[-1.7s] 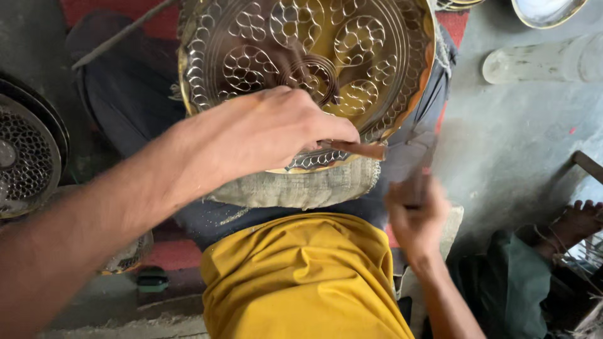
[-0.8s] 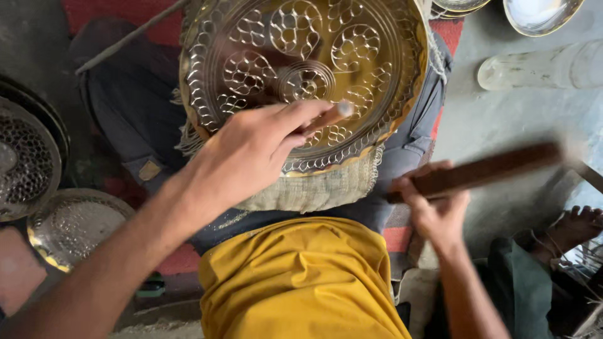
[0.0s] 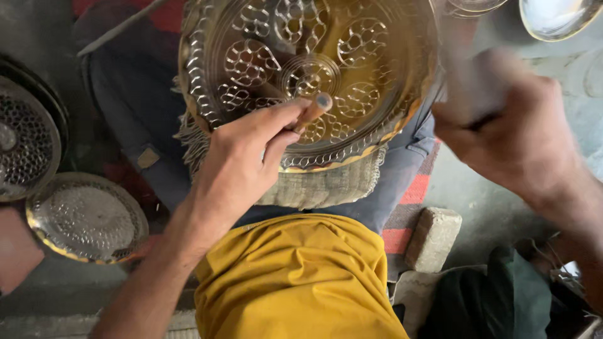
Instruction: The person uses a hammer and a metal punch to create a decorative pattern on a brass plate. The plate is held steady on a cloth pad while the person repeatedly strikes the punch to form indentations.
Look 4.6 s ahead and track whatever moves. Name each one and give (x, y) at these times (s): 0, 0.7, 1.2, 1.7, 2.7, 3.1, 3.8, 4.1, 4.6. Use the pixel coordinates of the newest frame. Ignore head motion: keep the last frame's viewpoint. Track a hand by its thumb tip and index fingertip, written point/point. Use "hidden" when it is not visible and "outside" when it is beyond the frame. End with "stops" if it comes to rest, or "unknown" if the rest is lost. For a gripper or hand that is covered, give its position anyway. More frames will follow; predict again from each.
wooden-handled metal punch: (309, 114) (272, 124) (284, 117) (333, 118) (316, 114) (307, 109) (275, 123) (289, 120) (353, 136)
dark wooden mallet stick: (466, 75) (342, 63) (397, 15) (381, 86) (460, 61) (409, 29) (329, 43) (323, 59) (434, 144)
left hand: (297, 133)/(306, 101) (287, 135)/(274, 114) (291, 132)/(281, 101) (310, 139)/(329, 104) (302, 136)/(312, 103) (300, 134)/(305, 101) (297, 137)/(270, 109) (302, 133)/(288, 107) (315, 134)/(358, 127)
right hand: (438, 117)/(461, 85) (430, 75)/(429, 33) (414, 87)/(422, 29) (435, 116)/(463, 94) (447, 136)/(457, 103) (443, 90)/(468, 43) (444, 47)/outside (437, 60)/(450, 17) (445, 160)/(470, 150)

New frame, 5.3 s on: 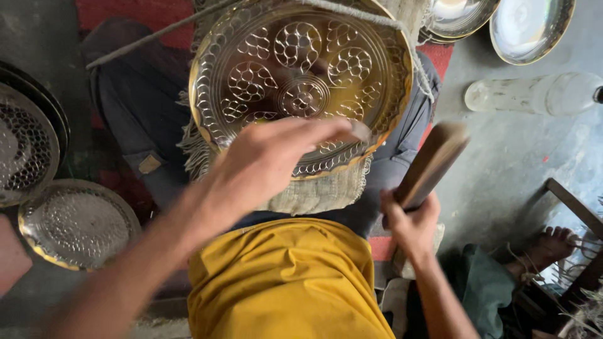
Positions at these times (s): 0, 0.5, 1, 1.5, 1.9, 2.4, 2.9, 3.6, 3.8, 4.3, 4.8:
wooden-handled metal punch: (341, 135) (286, 135) (278, 139) (275, 145) (304, 133) (355, 170) (203, 118) (266, 129) (269, 133) (266, 139) (253, 142)
dark wooden mallet stick: (428, 169) (365, 62) (311, 40) (287, 21) (367, 80) (401, 180) (495, 85) (455, 116) (457, 70) (316, 98) (282, 71)
left hand: (315, 132)/(348, 122) (290, 152)/(286, 122) (293, 154)/(278, 134) (298, 154)/(276, 137) (305, 154)/(305, 123) (306, 155)/(355, 156) (252, 78)/(231, 78) (272, 149)/(264, 114) (274, 150)/(268, 118) (274, 148)/(264, 130) (277, 149)/(248, 127)
right hand: (386, 195)/(394, 200) (430, 95)/(441, 58) (403, 85)/(415, 49) (393, 83)/(378, 29) (421, 102)/(441, 71) (396, 196)/(411, 193) (413, 124)/(417, 125) (402, 156)/(404, 157) (413, 147)/(424, 121) (408, 86)/(400, 64) (396, 69)/(376, 28)

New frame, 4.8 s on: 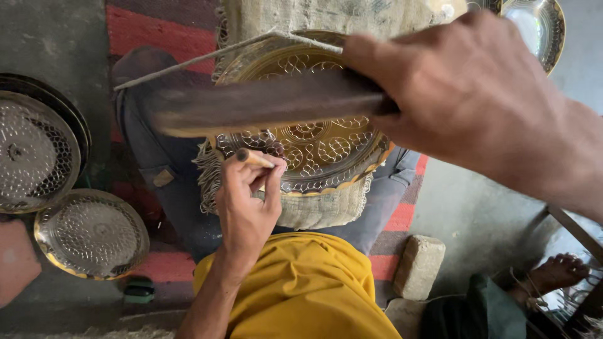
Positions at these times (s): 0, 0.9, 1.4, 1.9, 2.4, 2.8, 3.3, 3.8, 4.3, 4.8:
wooden-handled metal punch: (258, 161) (336, 180) (343, 168) (287, 150) (272, 156) (270, 157) (307, 153) (343, 186) (345, 197) (338, 206)
dark wooden mallet stick: (283, 102) (382, 190) (407, 186) (374, 89) (315, 101) (304, 91) (391, 100) (419, 206) (415, 254) (380, 224)
left hand: (280, 167)/(253, 148) (293, 168)/(342, 169) (313, 169)/(344, 162) (288, 168)/(286, 139) (288, 168)/(273, 147) (288, 165)/(268, 146) (300, 169)/(305, 147) (303, 179)/(345, 175) (302, 183)/(346, 192) (302, 186)/(338, 199)
right hand: (381, 100)/(362, 66) (385, 211)/(399, 211) (376, 212)/(382, 214) (420, 124)/(426, 95) (392, 112)/(393, 99) (395, 94)/(389, 63) (406, 148)/(425, 128) (379, 215)/(394, 213) (365, 225)/(376, 228) (359, 223)/(369, 225)

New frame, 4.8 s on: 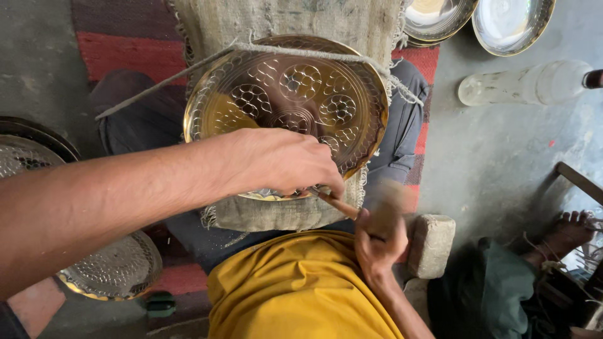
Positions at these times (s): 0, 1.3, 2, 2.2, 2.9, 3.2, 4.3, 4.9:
wooden-handled metal punch: (335, 202) (306, 159) (341, 199) (337, 207) (338, 206) (341, 200) (274, 155) (275, 161)
dark wooden mallet stick: (385, 211) (354, 130) (433, 217) (434, 239) (378, 211) (419, 215) (353, 74) (296, 126)
left hand: (295, 188)/(335, 196) (299, 172)/(305, 148) (307, 186)/(342, 194) (302, 189)/(337, 198) (304, 187)/(341, 201) (317, 176)/(348, 191) (278, 173)/(272, 148) (278, 176)/(271, 152)
right hand: (363, 214)/(374, 214) (402, 163)/(422, 137) (370, 214)/(371, 223) (367, 216)/(368, 222) (361, 213)/(367, 222) (365, 207)/(368, 215) (392, 140)/(398, 117) (382, 119)/(376, 100)

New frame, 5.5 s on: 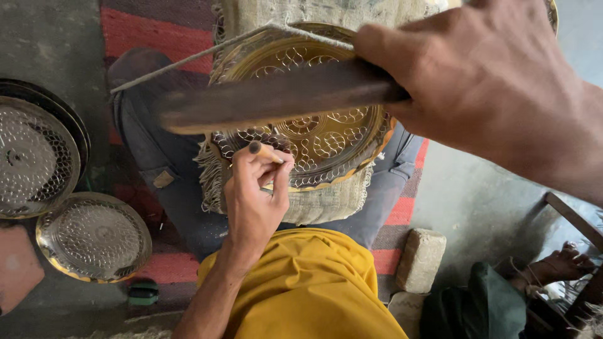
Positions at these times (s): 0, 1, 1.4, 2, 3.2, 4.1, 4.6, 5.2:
wooden-handled metal punch: (269, 154) (344, 180) (340, 139) (307, 138) (350, 185) (348, 177) (322, 142) (314, 144)
dark wooden mallet stick: (292, 94) (382, 182) (456, 216) (423, 71) (421, 194) (437, 197) (469, 122) (377, 97)
left hand: (289, 163)/(269, 149) (305, 169)/(350, 167) (317, 143)/(350, 130) (305, 152)/(306, 127) (317, 170)/(354, 180) (310, 155)/(346, 164) (313, 153)/(327, 134) (310, 157)/(313, 132)
right hand: (382, 82)/(376, 55) (383, 206)/(394, 206) (378, 210)/(385, 214) (419, 127)/(445, 113) (369, 203)/(371, 209) (373, 203)/(387, 205) (399, 185)/(404, 190) (423, 150)/(434, 135)

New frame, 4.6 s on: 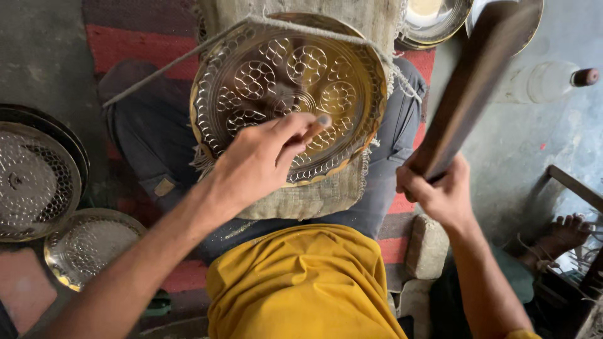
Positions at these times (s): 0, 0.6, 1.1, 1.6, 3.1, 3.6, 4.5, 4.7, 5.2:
wooden-handled metal punch: (313, 131) (304, 132) (336, 146) (352, 158) (300, 119) (299, 128) (348, 139) (355, 147) (353, 166)
dark wooden mallet stick: (466, 94) (366, 76) (378, 134) (411, 168) (419, 64) (321, 104) (400, 142) (433, 143) (389, 176)
left hand: (305, 143)/(317, 121) (302, 147)/(301, 120) (312, 152)/(341, 135) (317, 153)/(358, 149) (298, 137)/(299, 107) (300, 137)/(297, 111) (319, 142)/(353, 127) (308, 139)/(353, 133) (320, 143)/(353, 157)
right hand: (399, 169)/(405, 173) (420, 127)/(430, 109) (402, 162)/(419, 157) (369, 200)/(382, 202) (401, 137)/(424, 119) (404, 116)/(418, 80) (387, 177)/(402, 177) (375, 188)/(382, 188) (366, 191)/(379, 194)

